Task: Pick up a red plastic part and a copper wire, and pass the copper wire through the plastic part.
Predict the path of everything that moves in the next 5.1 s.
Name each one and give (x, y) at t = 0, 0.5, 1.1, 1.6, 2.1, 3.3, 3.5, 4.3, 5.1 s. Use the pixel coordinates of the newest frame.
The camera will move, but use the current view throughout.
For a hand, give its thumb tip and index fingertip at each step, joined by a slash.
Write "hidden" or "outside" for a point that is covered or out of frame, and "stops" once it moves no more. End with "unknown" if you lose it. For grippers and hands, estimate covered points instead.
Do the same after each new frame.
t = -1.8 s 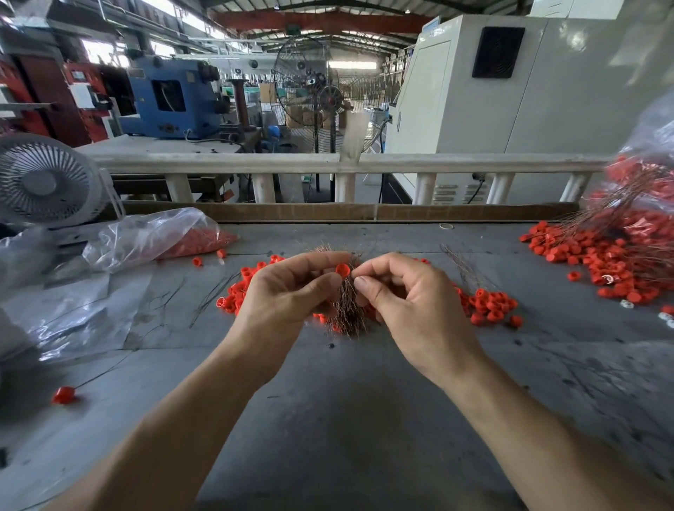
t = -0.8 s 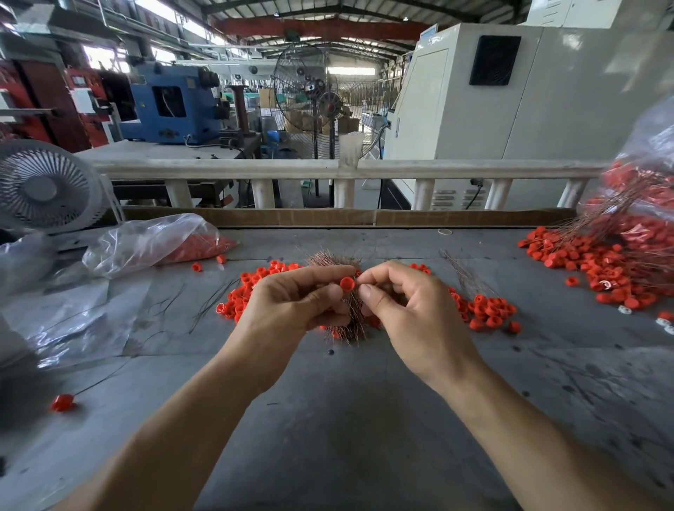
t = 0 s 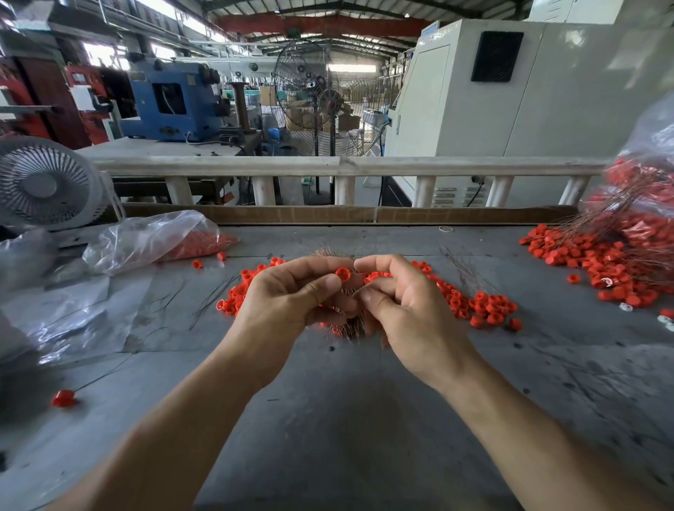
small red plastic insert: hidden hidden hidden (406, 303) (387, 275) (351, 287) stops
left hand: (334, 282)/(350, 266) (331, 279)/(347, 269) (331, 282)/(341, 272) (333, 282)/(342, 273) (335, 285)/(345, 276) (344, 293)/(353, 284) (342, 292)/(350, 282) (341, 293)/(350, 279) (338, 284)/(352, 289)
right hand: (362, 288)/(351, 267) (364, 285)/(353, 267) (412, 307)/(414, 311) (408, 296)/(411, 303) (387, 273)/(384, 275) (356, 292)/(352, 287) stops

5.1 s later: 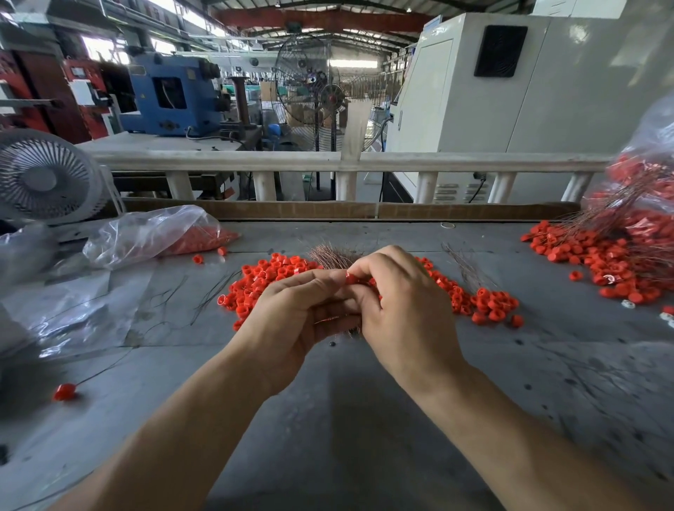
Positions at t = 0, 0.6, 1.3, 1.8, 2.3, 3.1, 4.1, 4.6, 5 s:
red plastic cap: (352, 279) (350, 277) (348, 282) (346, 289) hidden hidden (519, 311) stops
thin copper wire: hidden hidden (328, 274) (283, 246) (422, 263) (469, 268) hidden hidden hidden
left hand: (340, 278)/(354, 284) (339, 280)/(349, 278) (334, 276)/(341, 279) (335, 280)/(340, 285) (328, 283)/(337, 287) (325, 294)/(329, 298) (337, 306)/(338, 302) (344, 283)/(345, 280) (334, 268)/(333, 270)
right hand: (354, 286)/(355, 278) (349, 279)/(352, 275) (345, 288)/(339, 271) (349, 293)/(343, 281) (449, 269)/(446, 266) (478, 272)/(480, 284) (356, 295)/(362, 300) (360, 283)/(338, 261) (349, 278)/(350, 287)

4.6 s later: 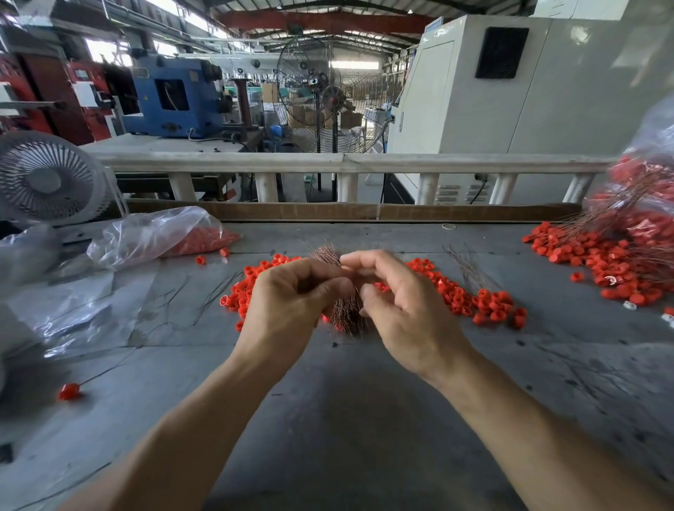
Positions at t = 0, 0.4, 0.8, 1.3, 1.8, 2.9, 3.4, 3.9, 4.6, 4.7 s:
thin copper wire: (356, 277) (345, 277) (404, 272) (396, 307) (382, 290) (360, 279) (362, 280) (364, 279) (359, 295) (357, 295)
red plastic cap: hidden hidden hidden hidden (332, 271) (350, 270) (352, 275) (353, 275) (345, 266) (345, 268)
left hand: (347, 285)/(348, 282) (337, 270)/(335, 272) (299, 295)/(297, 296) (306, 307)/(304, 295) (333, 283)/(331, 263) (339, 279)/(349, 258) (345, 286)/(356, 263) (343, 283)/(356, 262) (337, 272)/(348, 260) (336, 272)/(348, 260)
right hand: (363, 285)/(340, 263) (351, 280)/(352, 288) (410, 241)/(405, 247) (400, 250)/(392, 258) (377, 264)/(368, 268) (362, 273)/(360, 282) (364, 271)/(364, 283) (364, 272)/(364, 281) (363, 289)/(349, 279) (361, 293)/(347, 288)

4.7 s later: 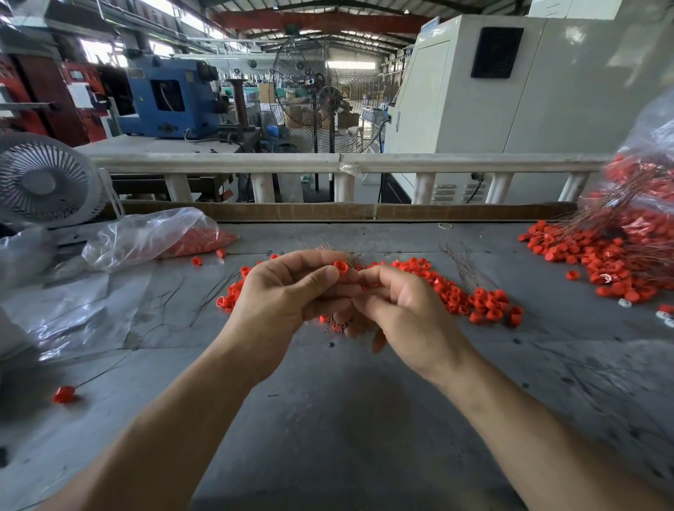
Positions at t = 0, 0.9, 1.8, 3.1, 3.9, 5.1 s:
thin copper wire: (353, 295) (348, 286) (350, 288) hidden hidden (341, 270)
red plastic cap: (340, 268) (338, 267) (341, 272) (352, 280) (356, 278) (354, 274)
left hand: (331, 272)/(343, 260) (330, 272)/(340, 263) (333, 277)/(342, 266) (347, 289)/(355, 276) (342, 278)/(353, 281) (336, 273)/(345, 274)
right hand: (357, 293)/(343, 288) (401, 298)/(401, 301) (365, 278)/(360, 274) (360, 285)/(355, 281) (358, 282)/(361, 276) (355, 279)/(350, 262)

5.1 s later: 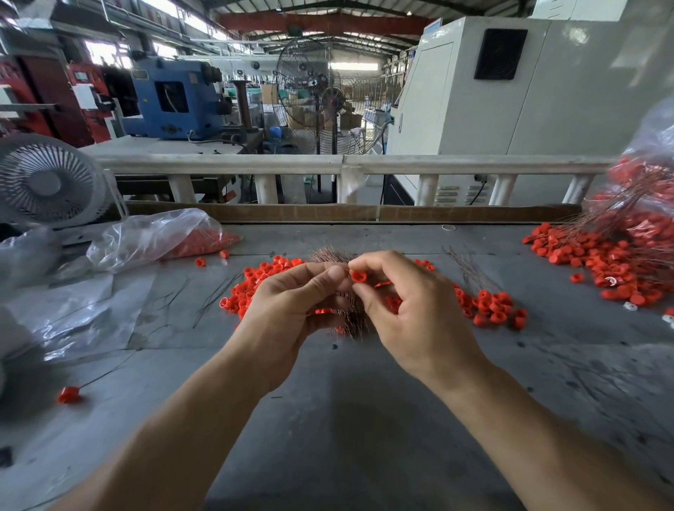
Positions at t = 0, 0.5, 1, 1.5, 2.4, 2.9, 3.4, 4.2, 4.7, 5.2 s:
thin copper wire: (345, 272) (340, 278) (314, 265) (404, 234) (483, 277) hidden hidden hidden hidden hidden
red plastic cap: (358, 276) (349, 285) (352, 296) (444, 267) (494, 295) (528, 313) stops
small red plastic insert: (359, 276) (350, 285) (353, 296) (444, 267) hidden hidden hidden hidden hidden hidden
red plastic cap: hidden hidden hidden hidden hidden hidden hidden (295, 372) (281, 386) (281, 386)
left hand: (340, 275)/(349, 276) (332, 274)/(335, 276) (311, 268)/(316, 272) (303, 274)/(316, 273) (304, 290)/(313, 290) (297, 302)/(305, 293) (279, 300)/(281, 294) (350, 297)/(354, 282) (329, 262)/(330, 268) (317, 328)/(285, 333)
right hand: (359, 281)/(354, 264) (350, 292)/(346, 280) (353, 300)/(343, 292) (440, 268)/(440, 262) (510, 286)/(519, 309) (390, 291)/(389, 291) (370, 299)/(368, 300) (367, 273)/(367, 276) (358, 277)/(351, 277) (368, 270)/(364, 274)

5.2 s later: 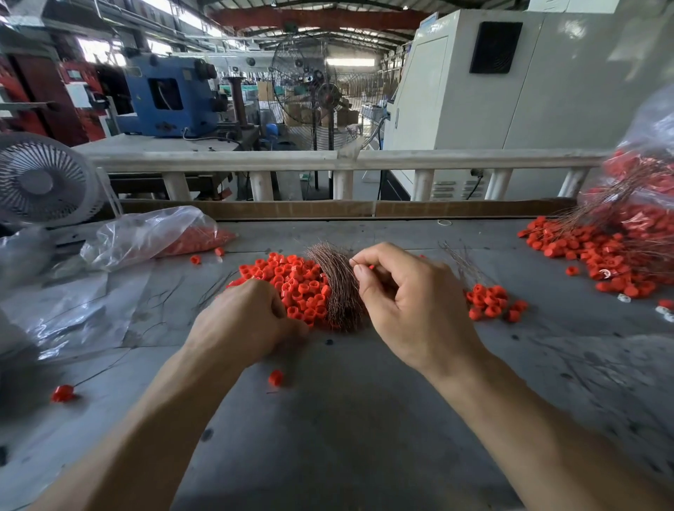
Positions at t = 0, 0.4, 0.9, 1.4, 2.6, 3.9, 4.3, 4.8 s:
thin copper wire: (353, 264) (356, 265) (353, 266) (348, 274) (351, 274) (341, 287) (336, 295) (347, 294)
red plastic cap: hidden hidden (332, 264) (338, 264) (342, 268) (322, 248) (321, 265) (333, 275)
left hand: (311, 324)/(280, 329) (314, 288)/(313, 278) (335, 282)/(341, 256) (339, 283)/(344, 260) (332, 279)/(347, 254) (310, 253)/(330, 248) (315, 268)/(333, 267) (329, 277)/(340, 278)
right hand: (361, 265)/(357, 269) (363, 268)/(358, 268) (362, 270)/(355, 269) (353, 278)/(349, 283) (358, 273)/(353, 279) (355, 299)/(354, 319) (416, 293)/(420, 302) (378, 304)/(379, 299)

